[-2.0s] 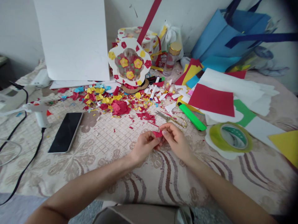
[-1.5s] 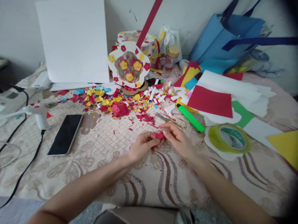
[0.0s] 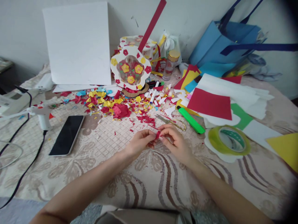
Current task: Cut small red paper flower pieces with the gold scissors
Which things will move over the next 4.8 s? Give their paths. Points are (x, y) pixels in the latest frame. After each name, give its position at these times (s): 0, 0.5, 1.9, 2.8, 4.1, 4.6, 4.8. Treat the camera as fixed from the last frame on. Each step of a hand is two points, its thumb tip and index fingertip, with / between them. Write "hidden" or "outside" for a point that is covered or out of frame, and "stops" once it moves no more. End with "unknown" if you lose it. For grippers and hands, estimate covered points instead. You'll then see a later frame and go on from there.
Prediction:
small red paper piece: (157, 135) (159, 136) (159, 135) (161, 141) (143, 143) (141, 142) (140, 142)
left hand: (159, 136)/(156, 139) (161, 138)/(157, 142) (160, 138)/(157, 140) (161, 141)/(157, 147) (140, 145)/(140, 148) (139, 144)/(137, 147) (138, 144)/(136, 147)
right hand: (162, 137)/(161, 138) (161, 136)/(163, 137) (161, 135)/(162, 133) (162, 136)/(164, 143) (144, 144)/(144, 146) (144, 142)/(144, 148) (141, 142)/(143, 147)

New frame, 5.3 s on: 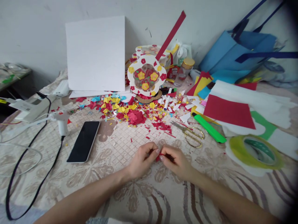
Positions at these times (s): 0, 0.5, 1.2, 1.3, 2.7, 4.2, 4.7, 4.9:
small red paper piece: (159, 156) (159, 151) (168, 147) (167, 149) (168, 141) (180, 141) (179, 141) (175, 136)
gold scissors: (187, 132) (187, 132) (187, 132) (187, 132) (188, 132) (193, 134) (191, 134) (189, 134)
left hand: (160, 150)/(158, 158) (161, 152)/(158, 157) (171, 143)/(166, 151) (171, 141)/(166, 150) (170, 142)/(165, 146) (182, 143)/(176, 147) (182, 144)/(177, 146) (177, 138)/(172, 142)
right hand: (161, 157)/(166, 162) (162, 150)/(165, 156) (169, 145)/(171, 151) (170, 144)/(172, 150) (190, 135)/(195, 134) (182, 142)/(186, 138) (181, 142)/(185, 138) (181, 145)/(182, 139)

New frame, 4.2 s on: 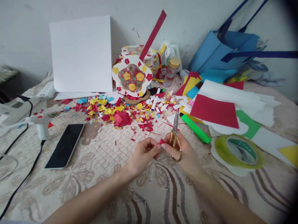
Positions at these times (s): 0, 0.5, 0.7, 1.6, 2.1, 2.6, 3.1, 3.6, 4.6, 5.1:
small red paper piece: (162, 142) (161, 143) (156, 138) (150, 134) (150, 136) (151, 137) (150, 140) stops
gold scissors: (175, 136) (173, 136) (170, 136) (159, 153) (159, 153) (161, 152) (163, 154) stops
left hand: (162, 145)/(158, 149) (162, 146)/(158, 148) (157, 140)/(154, 144) (152, 136)/(149, 140) (152, 137)/(149, 141) (153, 137)/(150, 141) (153, 140)/(149, 142) (154, 142)/(149, 143) stops
right hand: (163, 144)/(168, 139) (163, 144)/(167, 139) (162, 147)/(164, 141) (156, 162)/(162, 162) (156, 160)/(162, 162) (160, 158)/(167, 163) (162, 159)/(170, 164) (164, 161)/(168, 164) (162, 160)/(171, 164) (163, 160)/(175, 164)

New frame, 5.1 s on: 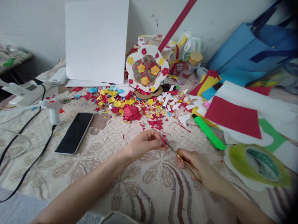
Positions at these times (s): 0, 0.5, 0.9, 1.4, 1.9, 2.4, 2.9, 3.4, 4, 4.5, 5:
small red paper piece: (163, 141) (164, 140) (163, 140) (163, 141) (164, 142) (164, 142) (163, 140) (159, 135) stops
left hand: (167, 143)/(161, 143) (167, 143)/(162, 144) (168, 143)/(162, 144) (168, 143)/(162, 144) (168, 143)/(162, 144) (168, 145)/(162, 145) (167, 141)/(161, 143) (163, 136)/(158, 137) (163, 139)/(158, 138) stops
right hand: (174, 162)/(186, 167) (178, 164)/(183, 167) (176, 162)/(187, 167) (176, 162)/(187, 167) (178, 162)/(186, 168) (178, 164)/(186, 169) (179, 163)/(187, 166) (179, 169)/(188, 173) (177, 167)/(187, 173) (176, 167)/(187, 172) (174, 162)/(182, 164)

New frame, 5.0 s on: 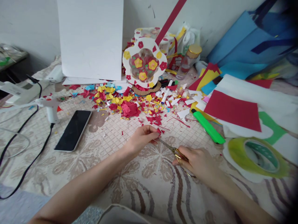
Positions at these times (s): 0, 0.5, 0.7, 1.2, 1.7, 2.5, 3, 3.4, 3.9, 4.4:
small red paper piece: (158, 132) (152, 125) (160, 131) (161, 131) (160, 130) (160, 131) (159, 130) (160, 130) (160, 130) (156, 126)
left hand: (162, 134)/(158, 135) (156, 126)/(151, 128) (162, 133)/(157, 132) (160, 131)/(159, 129) (161, 130)/(157, 130) (161, 130)/(158, 131) (160, 130)/(157, 131) (161, 130)/(157, 131) (161, 130)/(157, 131) (157, 126)/(154, 127)

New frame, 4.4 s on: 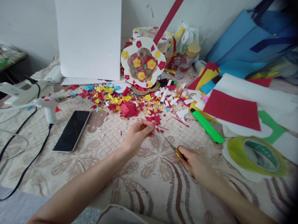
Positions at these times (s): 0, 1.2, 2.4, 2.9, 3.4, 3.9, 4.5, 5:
small red paper piece: (154, 126) (159, 132) (159, 132) (156, 129) (158, 130) (164, 137) (169, 145) (170, 143)
gold scissors: (177, 152) (178, 154) (178, 155) (178, 154) (184, 139) (186, 130) stops
left hand: (155, 126)/(152, 127) (159, 131)/(157, 131) (155, 127)/(154, 128) (158, 128)/(155, 129) (159, 129)/(157, 129) (164, 137)/(164, 136) (171, 145)/(168, 143) (166, 144)/(168, 141)
right hand: (173, 156)/(182, 162) (174, 159)/(185, 164) (174, 156)/(184, 162) (175, 162)/(183, 162) (183, 146)/(188, 146) (180, 141)/(178, 140) (172, 144)/(170, 145) (172, 145)/(172, 147)

